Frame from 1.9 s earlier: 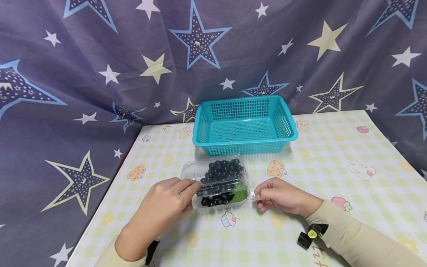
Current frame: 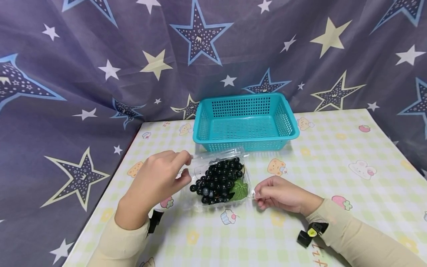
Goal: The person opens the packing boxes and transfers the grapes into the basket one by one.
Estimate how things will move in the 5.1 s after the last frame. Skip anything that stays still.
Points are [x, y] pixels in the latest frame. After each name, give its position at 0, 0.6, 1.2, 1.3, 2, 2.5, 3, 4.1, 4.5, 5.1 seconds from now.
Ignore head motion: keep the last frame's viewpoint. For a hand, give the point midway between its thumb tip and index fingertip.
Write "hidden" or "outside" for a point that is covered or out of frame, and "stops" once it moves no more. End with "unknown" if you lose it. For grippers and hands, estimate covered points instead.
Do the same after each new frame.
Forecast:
left hand: [180, 165] [181, 157] [183, 150] [184, 149] [185, 143] [184, 143] [183, 143] stops
right hand: [251, 198] [251, 198] [251, 198] [252, 197] [251, 196] [250, 190] [247, 170] [236, 166] stops

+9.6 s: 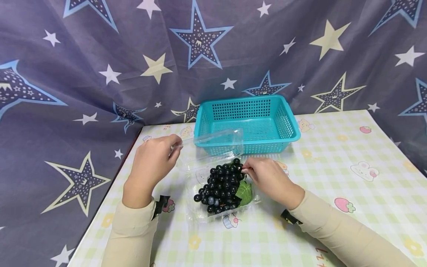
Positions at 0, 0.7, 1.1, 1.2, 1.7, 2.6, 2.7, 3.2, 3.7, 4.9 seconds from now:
bunch of black grapes with green leaves: [224, 187] [224, 185] [224, 185] [224, 185] [222, 185] [220, 185] [220, 185] [223, 184] [224, 182] [228, 176]
right hand: [238, 170] [235, 165] [235, 164] [234, 164] [226, 160] [223, 160] [223, 160] [224, 158] [226, 155] [230, 150]

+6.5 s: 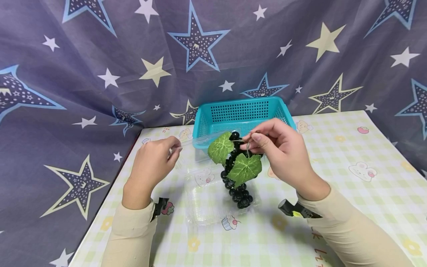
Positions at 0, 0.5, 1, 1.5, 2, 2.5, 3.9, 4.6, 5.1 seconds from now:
bunch of black grapes with green leaves: [238, 168] [242, 164] [248, 157] [254, 151] [259, 148] [264, 144] [278, 145] [280, 143] [279, 140]
right hand: [247, 136] [254, 131] [264, 125] [273, 119] [282, 113] [289, 111] [303, 107] [304, 104] [303, 103]

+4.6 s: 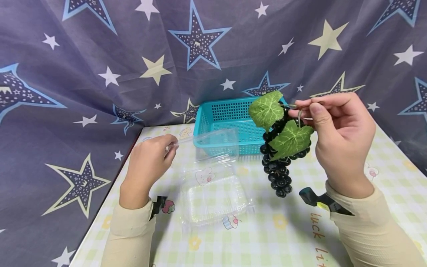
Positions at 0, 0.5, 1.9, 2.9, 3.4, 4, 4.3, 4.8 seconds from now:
bunch of black grapes with green leaves: [282, 142] [281, 139] [281, 124] [280, 107] [279, 101] [276, 94] [275, 92] [270, 101]
right hand: [306, 103] [306, 102] [305, 83] [298, 64] [293, 54] [288, 45] [285, 43] [277, 57]

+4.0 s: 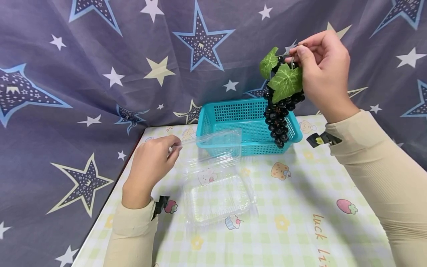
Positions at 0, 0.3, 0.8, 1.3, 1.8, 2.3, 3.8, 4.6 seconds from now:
bunch of black grapes with green leaves: [280, 95] [278, 94] [274, 103] [267, 110] [264, 115] [261, 119] [251, 124] [246, 126]
right hand: [292, 47] [289, 45] [281, 59] [269, 73] [266, 83] [262, 89] [251, 101] [245, 105]

